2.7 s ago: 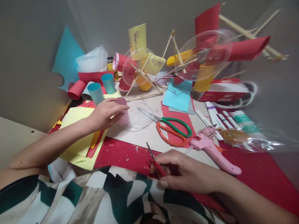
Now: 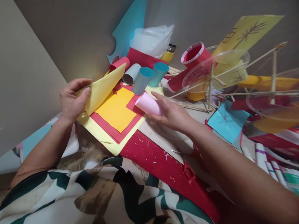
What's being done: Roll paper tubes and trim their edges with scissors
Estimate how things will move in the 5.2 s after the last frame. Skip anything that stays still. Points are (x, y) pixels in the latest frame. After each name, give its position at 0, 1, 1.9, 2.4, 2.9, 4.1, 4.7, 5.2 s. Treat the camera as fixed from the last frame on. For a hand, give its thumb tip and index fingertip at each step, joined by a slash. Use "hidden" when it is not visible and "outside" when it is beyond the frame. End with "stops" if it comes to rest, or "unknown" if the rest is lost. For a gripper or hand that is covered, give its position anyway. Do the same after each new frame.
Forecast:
pink paper tube: (149, 105) (177, 103) (205, 112) (264, 130) (287, 135) (192, 155) (199, 146) (194, 138)
pale yellow paper sheet: (104, 88) (115, 92) stops
golden yellow paper square: (117, 113) (127, 117) (146, 102) (175, 128) hidden (156, 153) (159, 149) (160, 148)
left hand: (91, 88)/(89, 83) (123, 125)/(120, 121) (129, 82)/(134, 74) (166, 105)/(173, 105) unknown
right hand: (149, 115)/(150, 92) (176, 109)/(173, 101) (216, 123)/(202, 106) (269, 145)/(280, 126) (287, 153)/outside (188, 165)/(183, 138) (194, 156)/(192, 125) (188, 148)/(187, 119)

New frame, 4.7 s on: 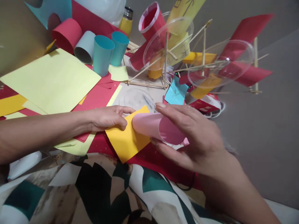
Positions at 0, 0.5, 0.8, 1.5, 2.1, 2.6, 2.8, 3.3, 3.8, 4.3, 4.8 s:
pink paper tube: (159, 128) (154, 122) (151, 119) (148, 107) (144, 107) (181, 104) (192, 109) (208, 95) (228, 89) (188, 93) (185, 96)
golden yellow paper square: (128, 136) (129, 135) (125, 135) (126, 129) (125, 126) (121, 112) (112, 103) (112, 111) stops
left hand: (127, 131)/(142, 115) (125, 131)/(144, 109) (127, 129)/(143, 107) (129, 106)/(140, 105) (132, 99)/(141, 105) (126, 99)/(129, 94) (121, 88)/(120, 80) (293, 87)/(271, 86) (242, 92)/(231, 75) (189, 82)/(176, 79) (181, 93)/(170, 91)
right hand: (156, 137)/(151, 108) (150, 130)/(146, 102) (147, 130)/(142, 98) (141, 117)/(135, 86) (137, 113)/(128, 86) (200, 95)/(186, 76) (218, 94)/(203, 92) (231, 88)/(215, 87) (241, 93)/(213, 90) (198, 140)/(197, 135) (187, 141)/(187, 136)

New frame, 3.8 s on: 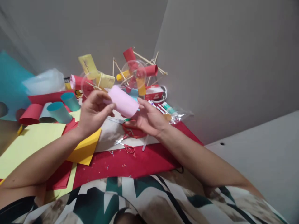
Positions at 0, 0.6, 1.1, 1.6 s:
pink paper tube: (123, 102) (112, 113) (112, 115) (111, 113)
pink hot glue gun: (157, 130) (157, 130) (159, 131) (210, 102)
left hand: (118, 106)/(110, 101) (103, 110)/(102, 110) (106, 116)/(104, 117) (105, 117)/(103, 119)
right hand: (135, 98)/(128, 101) (158, 129)/(159, 125) (158, 134)/(159, 129) (183, 116)/(184, 113)

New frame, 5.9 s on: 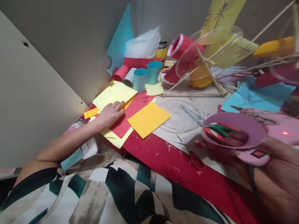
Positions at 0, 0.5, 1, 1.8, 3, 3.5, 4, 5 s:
pale yellow paper sheet: (115, 95) (113, 89) (119, 87) (165, 111) (116, 92) (129, 94) stops
golden yellow paper square: (149, 119) (149, 119) (149, 119) (149, 119) (149, 119) (176, 131) (154, 132) (154, 132)
yellow paper scrap with round cutouts: (127, 104) (127, 104) (129, 96) hidden (158, 105) stops
large green and orange scissors: (210, 128) (210, 128) (210, 128) (210, 128) (210, 128) (210, 128) (220, 129) (269, 133)
left hand: (120, 113)/(121, 113) (126, 110)/(116, 108) (116, 99)/(117, 101) (150, 143)/(163, 141) (122, 118)/(124, 108) (186, 147)/(193, 124) (225, 157)/(245, 151) (252, 139)/(264, 138)

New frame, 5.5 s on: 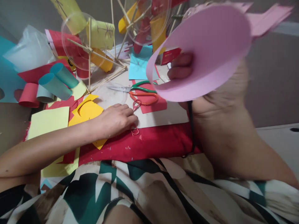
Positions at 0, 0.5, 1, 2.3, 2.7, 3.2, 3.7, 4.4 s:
pink paper tube: (199, 54) (184, 76) hidden (122, 126) (110, 111) (121, 115) (121, 118) (116, 122)
small red scissors: (135, 119) (135, 112) (136, 103) stops
golden yellow paper square: (100, 141) (100, 141) (103, 133) (81, 122) stops
yellow paper scrap with round cutouts: (86, 111) (86, 111) (84, 129) (117, 141) stops
pink hot glue gun: (255, 19) (216, 37) hidden (144, 96) (155, 83) (169, 71) (165, 76) (145, 82)
right hand: (180, 47)/(193, 58) (172, 62)/(179, 64) unknown

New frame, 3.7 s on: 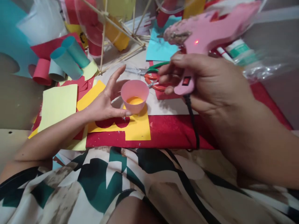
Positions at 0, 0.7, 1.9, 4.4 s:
pink paper tube: (135, 96) (129, 100) (101, 65) (154, 62)
pink hot glue gun: (206, 37) (176, 44) (205, 18) (231, 16)
left hand: (132, 119)/(130, 71) (112, 109)/(118, 96) (84, 73)/(88, 72) (95, 78)/(96, 55)
right hand: (168, 60)/(168, 66) (160, 72)/(170, 67) (166, 52)/(173, 57) (179, 40)/(184, 46)

